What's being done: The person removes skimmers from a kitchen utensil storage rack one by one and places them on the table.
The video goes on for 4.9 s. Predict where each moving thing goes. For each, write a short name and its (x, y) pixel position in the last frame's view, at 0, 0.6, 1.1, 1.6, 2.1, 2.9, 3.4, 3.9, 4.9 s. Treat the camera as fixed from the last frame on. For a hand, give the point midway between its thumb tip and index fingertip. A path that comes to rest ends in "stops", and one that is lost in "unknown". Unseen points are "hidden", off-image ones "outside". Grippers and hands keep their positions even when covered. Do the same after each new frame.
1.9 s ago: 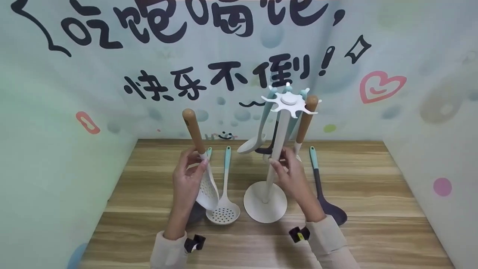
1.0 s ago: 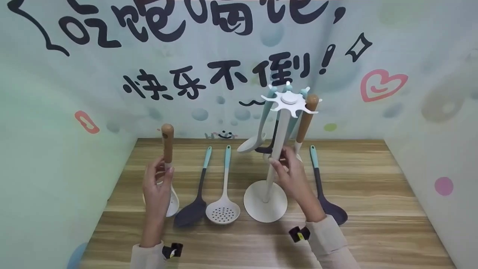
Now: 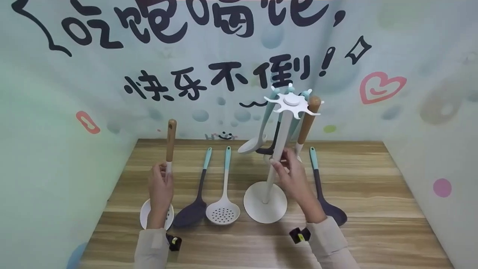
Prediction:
white skimmer with wooden handle: (166, 178) (168, 186) (173, 189) (174, 190) (175, 193) stops
left hand: (168, 163) (178, 171) (184, 173) (185, 176) (185, 179) (189, 167) (216, 142) (244, 125) (258, 125)

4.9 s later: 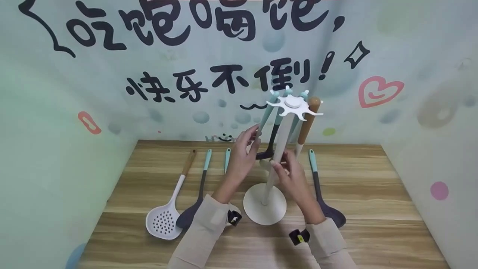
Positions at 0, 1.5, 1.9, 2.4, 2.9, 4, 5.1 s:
beige skimmer with teal handle: (259, 131) (248, 141) (237, 144) (214, 151) (186, 159) (138, 169) (141, 184)
left hand: (259, 127) (249, 137) (238, 138) (215, 141) (187, 149) (139, 155) (139, 170)

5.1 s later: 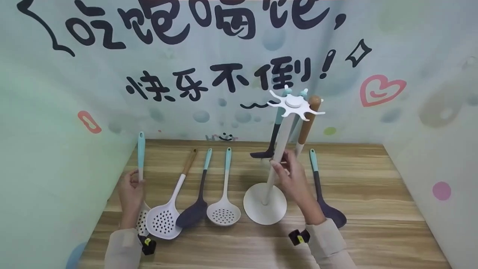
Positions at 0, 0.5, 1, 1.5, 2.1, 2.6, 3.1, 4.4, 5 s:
beige skimmer with teal handle: (140, 183) (146, 187) (153, 193) stops
left hand: (139, 170) (151, 177) (159, 183) (160, 183) (165, 174) (184, 159) (204, 153) (261, 144) (284, 134)

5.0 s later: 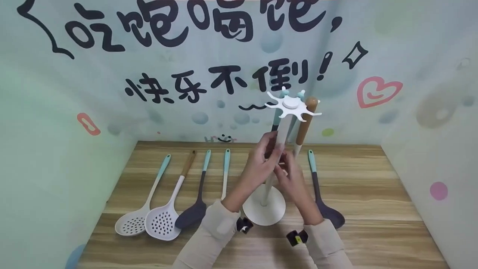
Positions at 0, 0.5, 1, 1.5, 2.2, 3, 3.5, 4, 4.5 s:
white skimmer with wooden handle: (298, 149) (298, 149) (298, 149) (298, 149) (299, 152) (295, 165) (286, 170) stops
right hand: (273, 153) (275, 151) (276, 155) (309, 137) (318, 95) (316, 114) (303, 125) (301, 133) (292, 148)

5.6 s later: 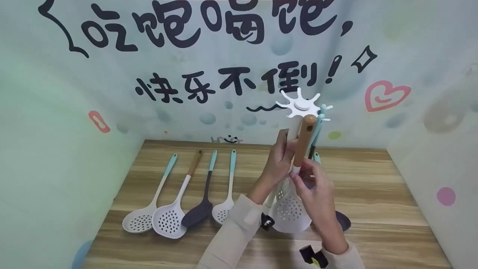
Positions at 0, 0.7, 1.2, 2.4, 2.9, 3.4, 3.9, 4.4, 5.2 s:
white skimmer with wooden handle: (295, 172) (312, 185) (356, 187) (367, 188) (360, 190) (353, 193) (348, 194) (344, 196) (342, 197)
right hand: (293, 162) (312, 176) (358, 179) (370, 172) (361, 173) (350, 177) (343, 181) (335, 186) (332, 167)

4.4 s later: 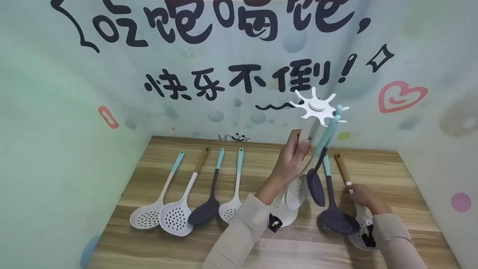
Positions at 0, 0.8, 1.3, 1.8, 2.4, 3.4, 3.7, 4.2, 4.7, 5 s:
beige skimmer with teal handle: (314, 158) (314, 158) (314, 158) (314, 158) (314, 161) (313, 166) (314, 168) (318, 167) (321, 170) (323, 172)
right hand: (344, 187) (342, 169) (340, 152) (315, 160) (306, 164) (308, 167) (309, 168) (312, 169) (317, 172) (319, 174)

